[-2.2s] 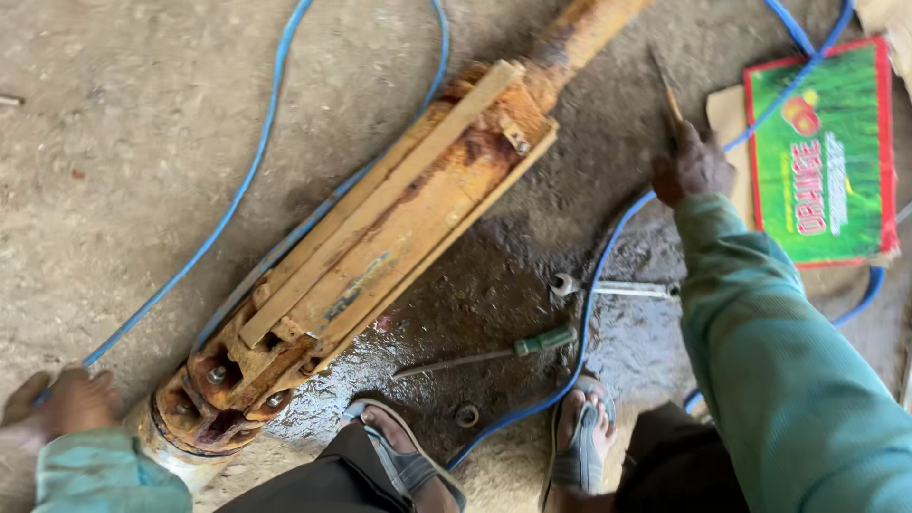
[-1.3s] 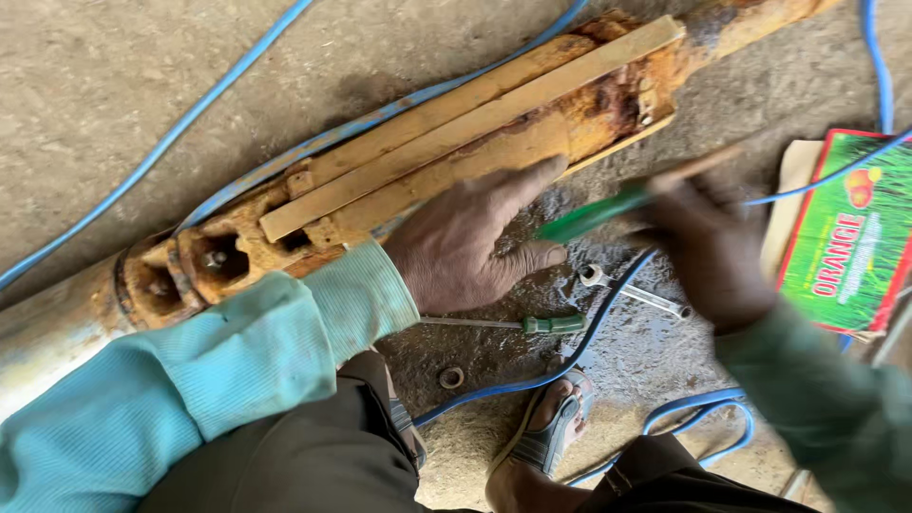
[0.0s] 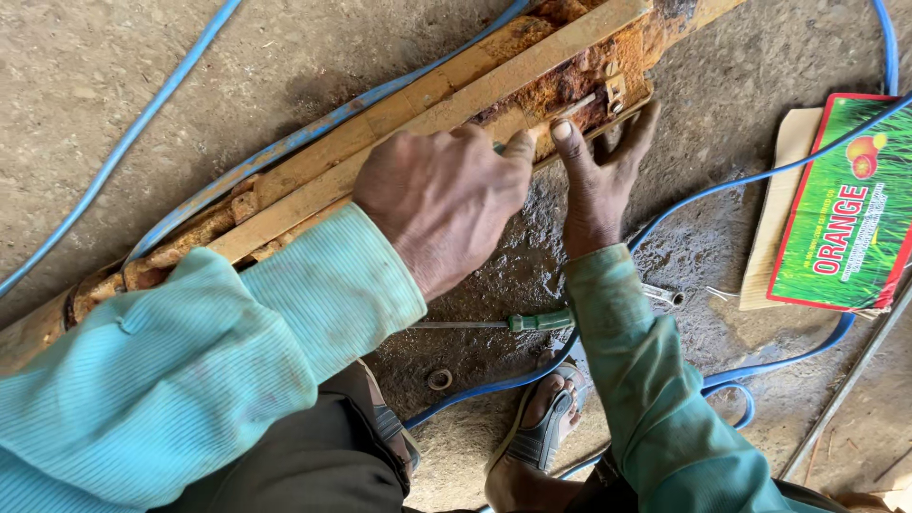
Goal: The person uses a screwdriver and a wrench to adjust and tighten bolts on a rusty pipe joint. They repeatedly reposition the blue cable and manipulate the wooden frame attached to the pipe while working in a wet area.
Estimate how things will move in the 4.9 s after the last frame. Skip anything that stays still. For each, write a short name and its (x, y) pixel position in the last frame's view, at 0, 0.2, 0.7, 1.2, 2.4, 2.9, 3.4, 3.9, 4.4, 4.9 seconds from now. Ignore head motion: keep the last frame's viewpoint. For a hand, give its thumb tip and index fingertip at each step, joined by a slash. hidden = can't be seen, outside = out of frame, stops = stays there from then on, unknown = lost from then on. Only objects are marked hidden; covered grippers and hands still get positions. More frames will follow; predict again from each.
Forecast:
left hand: (500, 176)/(507, 127) (508, 186)/(527, 131) (490, 176)/(521, 144) (480, 183)/(517, 148) (465, 197)/(510, 155) (494, 169)/(540, 123) (482, 173)/(529, 128) (492, 184)/(526, 135) (486, 175)/(524, 126) (495, 162)/(545, 122)
right hand: (555, 125)/(664, 93) (563, 128)/(664, 85) (556, 124)/(667, 89) (565, 123)/(670, 86) (570, 155)/(663, 83) (588, 165)/(664, 75) (593, 163)/(663, 80) (594, 168)/(663, 84) (584, 172)/(651, 86) (587, 175)/(650, 96)

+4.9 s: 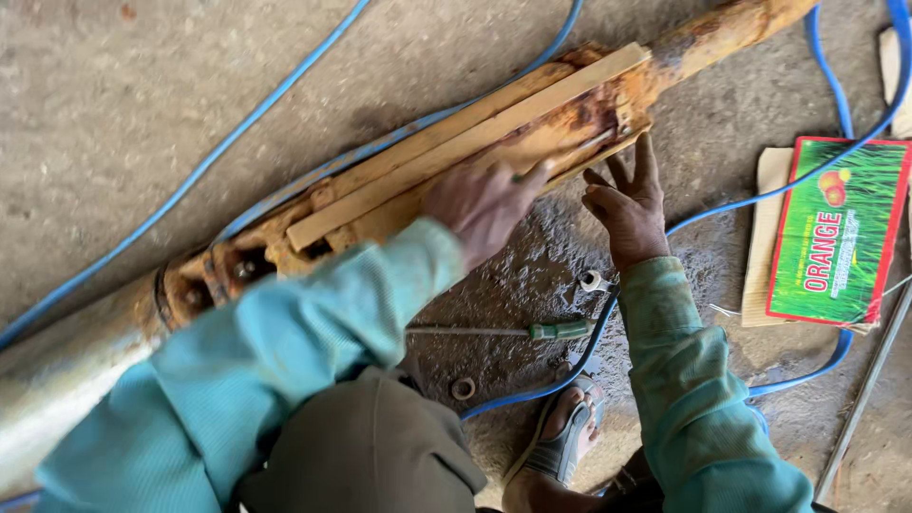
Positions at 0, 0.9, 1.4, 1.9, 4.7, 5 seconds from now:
bright green screwdriver with rusty shaft: (561, 158) (556, 149) (560, 147) (562, 140) (651, 167) (651, 167)
flat blue pump cable with stripped end: (254, 118) (254, 118) (254, 118) (254, 118) outside outside
left hand: (522, 174)/(562, 144) (569, 161)/(546, 160) (565, 157)/(551, 153) (565, 146)/(550, 139) outside (441, 12)/outside
right hand: (595, 193)/(643, 132) (541, 172)/(632, 145) (539, 177)/(633, 149) (541, 181)/(632, 153) unknown

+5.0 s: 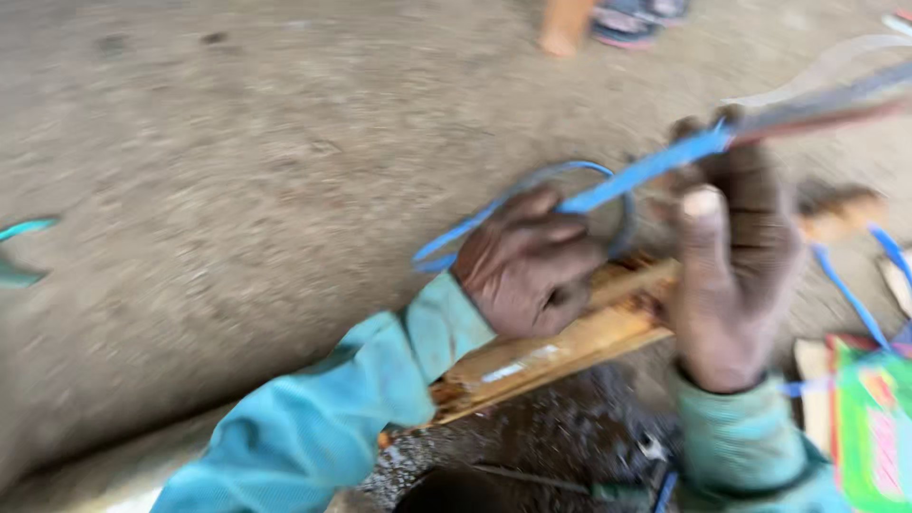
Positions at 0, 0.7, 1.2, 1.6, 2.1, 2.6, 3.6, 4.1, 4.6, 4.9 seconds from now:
flat blue pump cable with stripped end: (463, 232) (527, 232) (481, 233) (466, 244) (454, 236) (437, 239) (441, 230) stops
left hand: (572, 277)/(587, 255) (591, 366)/(586, 366) (555, 373)/(541, 367) (553, 374)/(538, 371) (628, 367)/(615, 365) (627, 386)/(605, 388) (632, 342)/(630, 330) (643, 339)/(643, 328) (658, 324)/(645, 321) (662, 324)/(650, 323)
right hand: (694, 208)/(712, 160) (711, 349)/(684, 322) (666, 354)/(656, 345) (673, 365)/(663, 354) (654, 360)/(662, 363) (667, 354)/(651, 366) (643, 326)/(641, 322) (647, 331)/(648, 323) (646, 340)/(645, 325) (653, 342)/(654, 333)

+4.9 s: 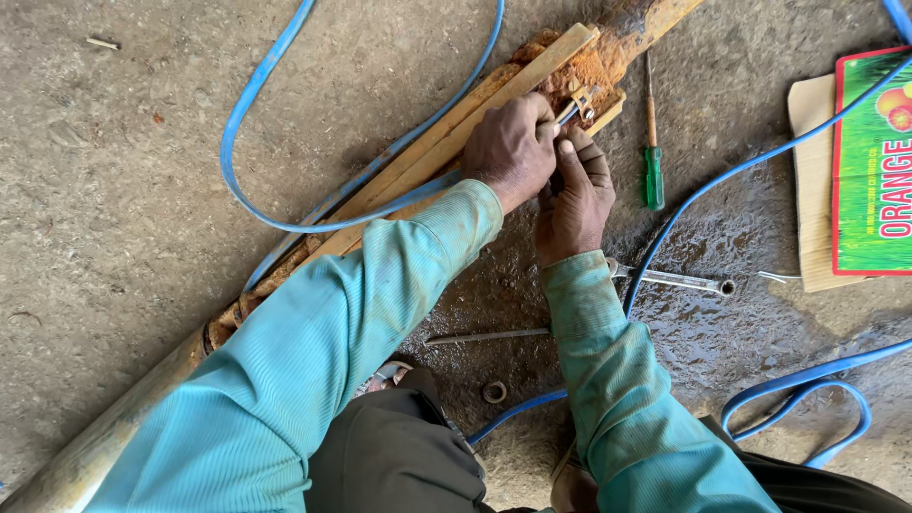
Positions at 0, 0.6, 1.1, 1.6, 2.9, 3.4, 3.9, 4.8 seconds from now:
flat blue pump cable with stripped end: (249, 94) (255, 95) (261, 92) (165, 68) outside (728, 195) (574, 222) (574, 222)
left hand: (566, 113)/(552, 118) (578, 89)/(571, 71) (487, 150)/(455, 182) (500, 159)/(470, 176) outside unknown
right hand: (571, 141)/(573, 128) (616, 103)/(616, 96) (588, 69)/(605, 74) (613, 47)/(629, 53) outside outside/(787, 475) outside outside

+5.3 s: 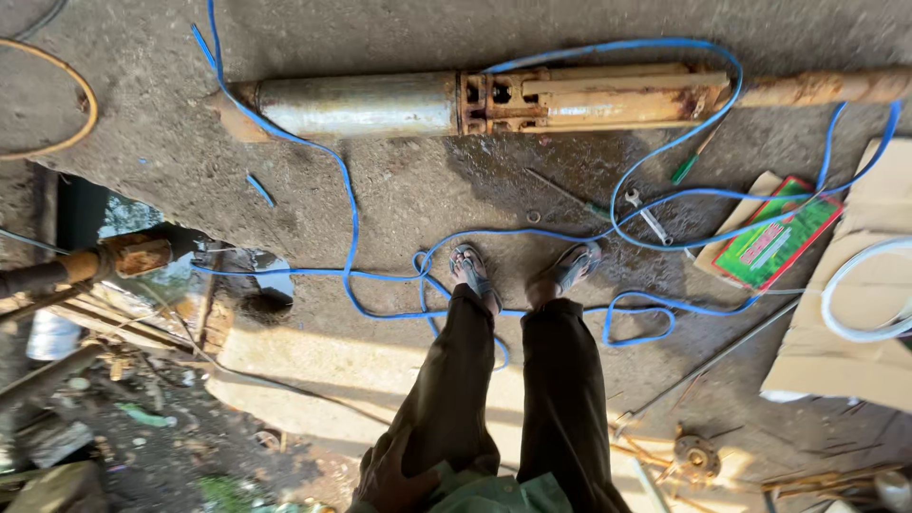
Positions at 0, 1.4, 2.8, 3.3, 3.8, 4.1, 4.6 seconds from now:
silver combination wrench: (648, 217) (648, 217) (660, 140) (517, 138) (503, 88) (496, 62) (502, 72)
left hand: (441, 471)/(408, 409) (507, 341)/(514, 328) (539, 202)/(542, 183) (489, 116)/(491, 127) unknown
right hand: (571, 490)/(583, 455) (623, 248)/(615, 234) (655, 135)/(659, 151) (552, 146)/(554, 140) (518, 132)/(526, 75) (504, 136)/(513, 74) (504, 135)/(509, 81)

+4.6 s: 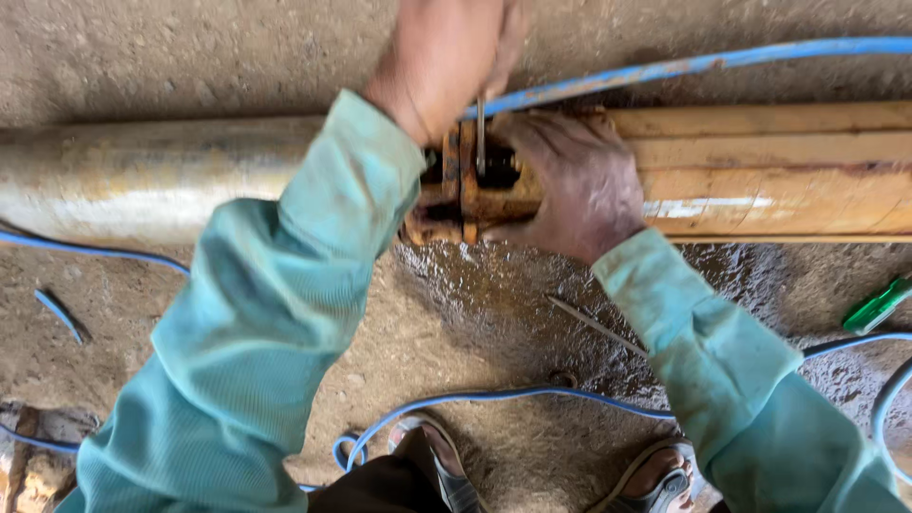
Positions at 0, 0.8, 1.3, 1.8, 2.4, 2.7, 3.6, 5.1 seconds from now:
silver combination wrench: (482, 103) (479, 74) (464, 161) (458, 205) (455, 344) (458, 223) (475, 298) (385, 233)
rusty pump pipe with wooden slats: (570, 174) (575, 186) (573, 190) (575, 188) (574, 195) (571, 189) (570, 195) (575, 200)
left hand: (499, 17)/(486, 47) (558, 68)/(530, 86) (530, 167)/(530, 233) (623, 267)/(579, 319) (609, 408)/(523, 351) (672, 439)/(630, 423) (498, 320)/(494, 297) (493, 206)/(482, 219)
right hand: (491, 234)/(501, 121) (478, 237)/(493, 161) (469, 244)/(472, 158) (464, 246)/(459, 176) (474, 230)/(461, 192) (473, 250)/(454, 195) (521, 250)/(509, 146) (577, 264)/(604, 141)

